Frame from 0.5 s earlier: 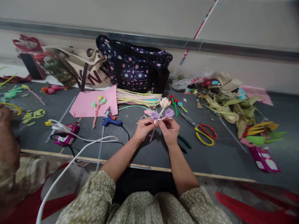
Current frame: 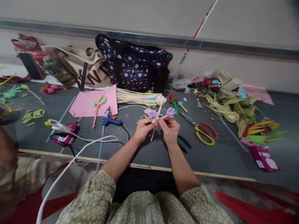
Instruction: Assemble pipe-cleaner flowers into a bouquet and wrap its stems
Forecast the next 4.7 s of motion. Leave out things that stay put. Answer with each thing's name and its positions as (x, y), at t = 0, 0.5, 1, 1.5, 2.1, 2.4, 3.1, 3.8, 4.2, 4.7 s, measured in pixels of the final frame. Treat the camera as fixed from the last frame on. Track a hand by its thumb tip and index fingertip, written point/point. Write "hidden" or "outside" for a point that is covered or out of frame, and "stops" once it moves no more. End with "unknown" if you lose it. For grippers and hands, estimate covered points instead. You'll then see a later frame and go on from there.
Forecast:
purple and cream pipe-cleaner flower bouquet: (157, 116) (158, 117) (159, 117) (162, 118) (159, 116) (153, 113) (149, 111) (143, 111) (136, 107) (132, 106)
left hand: (159, 125)/(157, 125) (159, 125)/(157, 125) (159, 125)/(158, 126) (159, 124)/(158, 125) (158, 123)/(157, 123) (154, 119)/(153, 120) (150, 117)/(150, 117) (145, 114)/(144, 114) (140, 111)/(138, 112) (135, 110)/(134, 110)
right hand: (159, 120)/(161, 121) (159, 120)/(161, 122) (157, 122)/(158, 122) (157, 121)/(159, 122) (157, 120)/(158, 121) (161, 118)/(161, 115) (148, 123)/(150, 125) (143, 127)/(146, 129) (148, 123)/(148, 125) (159, 98)/(157, 97)

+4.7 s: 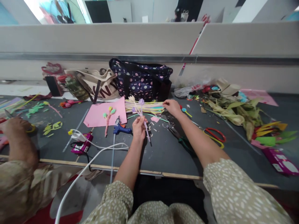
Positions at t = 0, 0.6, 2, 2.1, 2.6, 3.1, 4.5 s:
right hand: (164, 105)/(163, 105) (163, 105)/(162, 104) (164, 105)/(166, 106) (165, 106)/(167, 106) (166, 108)/(166, 109) (170, 108)/(169, 109) (166, 102)/(165, 102)

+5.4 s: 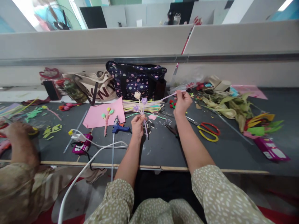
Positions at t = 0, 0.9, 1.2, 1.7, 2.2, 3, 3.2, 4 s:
purple and cream pipe-cleaner flower bouquet: (142, 110) (147, 112) (151, 113) (153, 113) stops
lavender pipe cleaner: (164, 98) (172, 120) (172, 122) (175, 122) (176, 120) (183, 118) (180, 121) (173, 123)
left hand: (145, 116)/(143, 116) (149, 117)/(148, 118) (153, 119)/(152, 120) (155, 119)/(154, 120) (157, 120)/(155, 120) (156, 119)/(155, 120) stops
right hand: (179, 90)/(177, 93) (165, 116)/(162, 115) (154, 117)/(154, 119) (159, 117)/(158, 120) (159, 118)/(158, 119) (159, 117)/(157, 118) (158, 118)/(157, 120) (156, 118)/(156, 120)

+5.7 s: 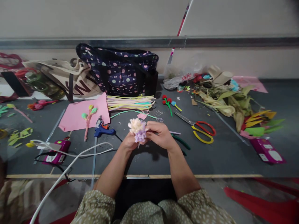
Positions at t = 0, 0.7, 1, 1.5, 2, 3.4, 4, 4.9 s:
purple and cream pipe-cleaner flower bouquet: (139, 131) (149, 121) (150, 118) (147, 116) (145, 115) (141, 115) (145, 117) (142, 116)
left hand: (142, 138)/(141, 138) (143, 126)/(143, 129) (142, 125)/(143, 127) (141, 124)/(141, 126) (141, 123)/(141, 124) (141, 122)/(142, 124) (145, 125)/(146, 126) (142, 124)/(143, 123)
right hand: (143, 132)/(143, 137) (144, 125)/(145, 126) (145, 124)/(144, 123) (143, 124)/(141, 124) (143, 122)/(142, 124) (143, 122)/(143, 120) (144, 122)/(145, 124) (144, 122)/(145, 122)

